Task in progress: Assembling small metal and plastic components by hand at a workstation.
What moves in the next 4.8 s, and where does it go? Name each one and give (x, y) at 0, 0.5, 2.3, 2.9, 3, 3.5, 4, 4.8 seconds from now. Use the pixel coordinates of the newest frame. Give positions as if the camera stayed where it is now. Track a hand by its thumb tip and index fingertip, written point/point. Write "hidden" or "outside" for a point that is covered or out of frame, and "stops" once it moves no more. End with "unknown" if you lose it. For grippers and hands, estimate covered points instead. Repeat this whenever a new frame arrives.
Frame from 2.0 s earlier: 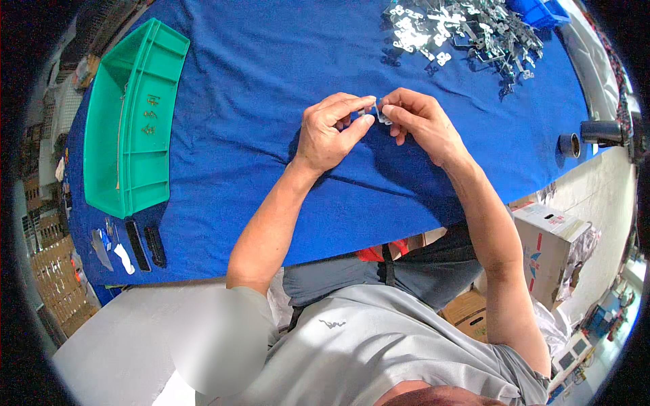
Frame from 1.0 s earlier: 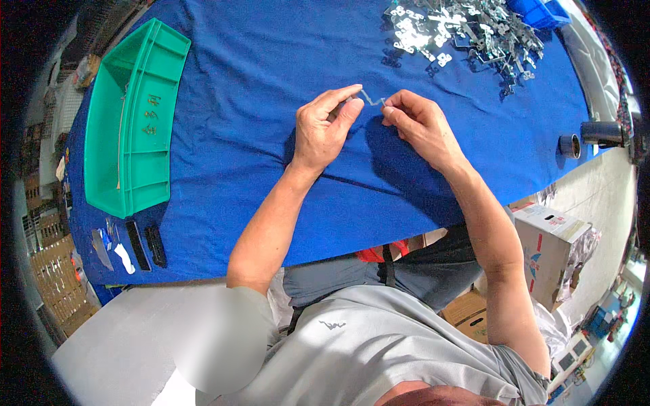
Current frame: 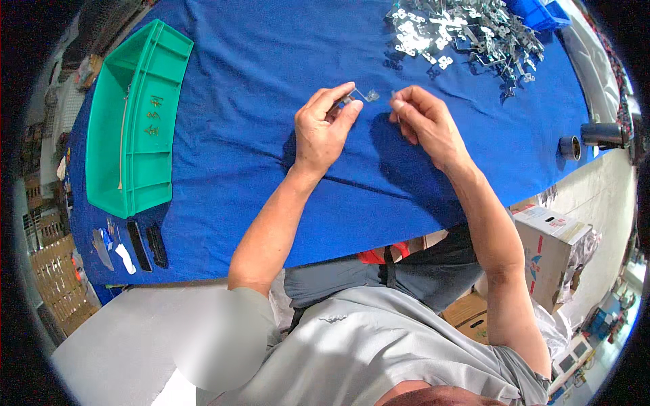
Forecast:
bent metal hinge bracket: (361, 95) (368, 101) (370, 101) (376, 105) (369, 100) (369, 100) (371, 104) (366, 98)
thin metal pin tool: (393, 99) (384, 108) hidden (401, 92) (397, 113) (384, 109) (381, 106) (387, 118)
right hand: (396, 103)/(392, 109) (387, 113)/(384, 116) (387, 113)/(388, 113) (400, 99)/(397, 99) (401, 98)/(396, 103) (387, 110)/(385, 116) stops

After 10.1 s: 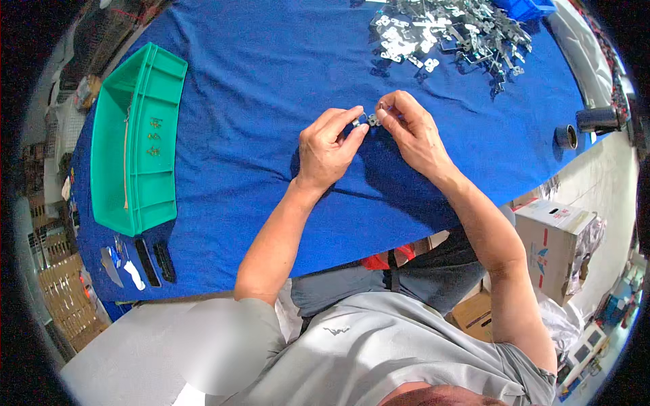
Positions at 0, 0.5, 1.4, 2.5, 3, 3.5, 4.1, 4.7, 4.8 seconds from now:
bent metal hinge bracket: (366, 120) (355, 114) (345, 111) (369, 125) (362, 118) (363, 120) (371, 124) (364, 120) (363, 119)
thin metal pin tool: hidden hidden (371, 117) hidden (379, 125) (377, 124) (379, 126) stops
left hand: (362, 127)/(360, 109) (353, 124)/(346, 104) (338, 112)/(343, 98) (363, 127)/(361, 117) (356, 119)/(351, 109) (357, 120)/(353, 110) (366, 126)/(362, 117) (358, 121)/(356, 112) (357, 120)/(353, 111)
right hand: (380, 113)/(383, 110) (378, 136)/(373, 124) (376, 118)/(375, 119) (376, 119)/(370, 124) (377, 119)/(373, 125) (378, 125)/(374, 128) (379, 118)/(373, 123) (386, 109)/(384, 115) (381, 118)/(379, 124)

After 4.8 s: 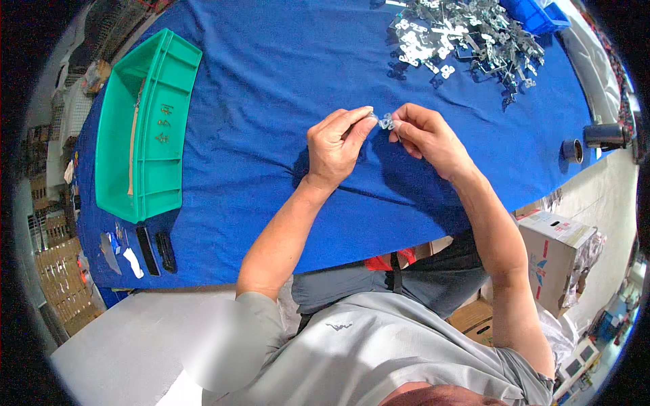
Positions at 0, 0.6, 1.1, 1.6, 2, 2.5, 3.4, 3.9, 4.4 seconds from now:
bent metal hinge bracket: (378, 120) (382, 123) (382, 127) (354, 111) (352, 110) (364, 117) (349, 108) (357, 115) (369, 122)
thin metal pin tool: (395, 130) (391, 125) (388, 118) (375, 115) (374, 115) (379, 118) (370, 118) (373, 114) (377, 112)
left hand: (372, 120)/(369, 111) (376, 123)/(374, 112) (373, 127)/(375, 117) (348, 110)/(351, 111) (346, 110)/(350, 109) (356, 115)/(356, 110) (342, 108)/(347, 109) (348, 112)/(349, 105) (361, 121)/(361, 111)
right hand: (395, 120)/(393, 126) (396, 126)/(392, 129) (390, 120)/(385, 128) (380, 122)/(378, 128) (376, 124)/(375, 131) (383, 122)/(379, 124) (374, 123)/(371, 130) (377, 120)/(376, 124) (377, 117)/(373, 122)

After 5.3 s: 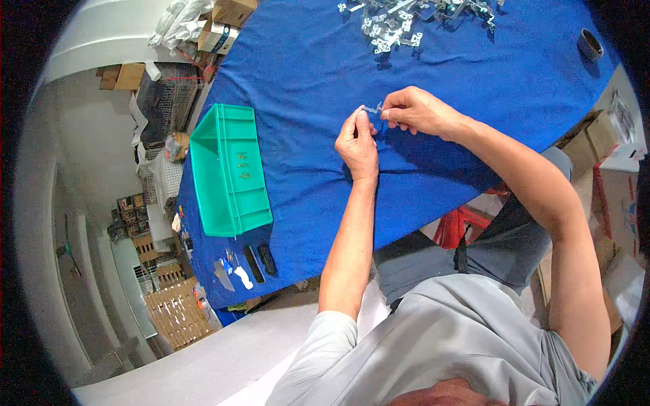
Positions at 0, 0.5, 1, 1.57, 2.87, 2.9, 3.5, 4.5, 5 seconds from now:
right hand: (381, 114)/(388, 123) (384, 114)/(391, 121) (388, 113)/(394, 120) (390, 114)/(390, 109) (389, 112)/(392, 108) (388, 112)/(391, 108) (388, 107)/(393, 115) (390, 111)/(393, 106) (387, 92)/(391, 93)

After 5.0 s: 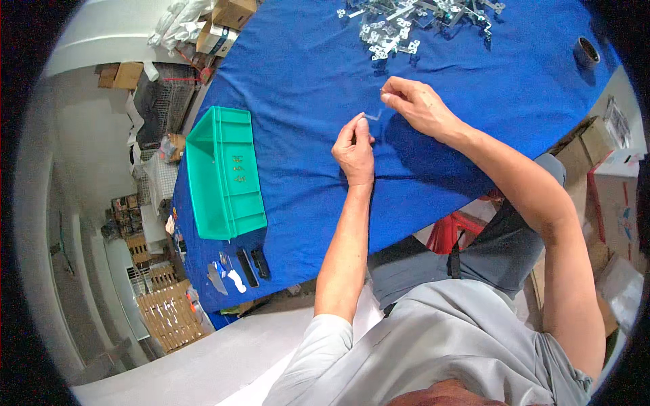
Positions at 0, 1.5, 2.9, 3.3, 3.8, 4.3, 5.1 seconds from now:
bent metal hinge bracket: (372, 118) (376, 115) (357, 133) (358, 137) (359, 126) (364, 123) (373, 123)
thin metal pin tool: hidden hidden (367, 133) (373, 114) (372, 118) (377, 114) (382, 115)
left hand: (365, 120)/(365, 114) (368, 120)/(366, 114) (342, 124)/(339, 116) (353, 125)/(350, 113) (360, 123)/(359, 114) (365, 125)/(359, 110) (373, 128)/(367, 115)
right hand: (383, 99)/(387, 100) (381, 114)/(387, 110) (375, 142)/(375, 139) (379, 121)/(380, 116) (381, 122)/(381, 120) (384, 118)/(387, 113) (382, 118)/(377, 118)

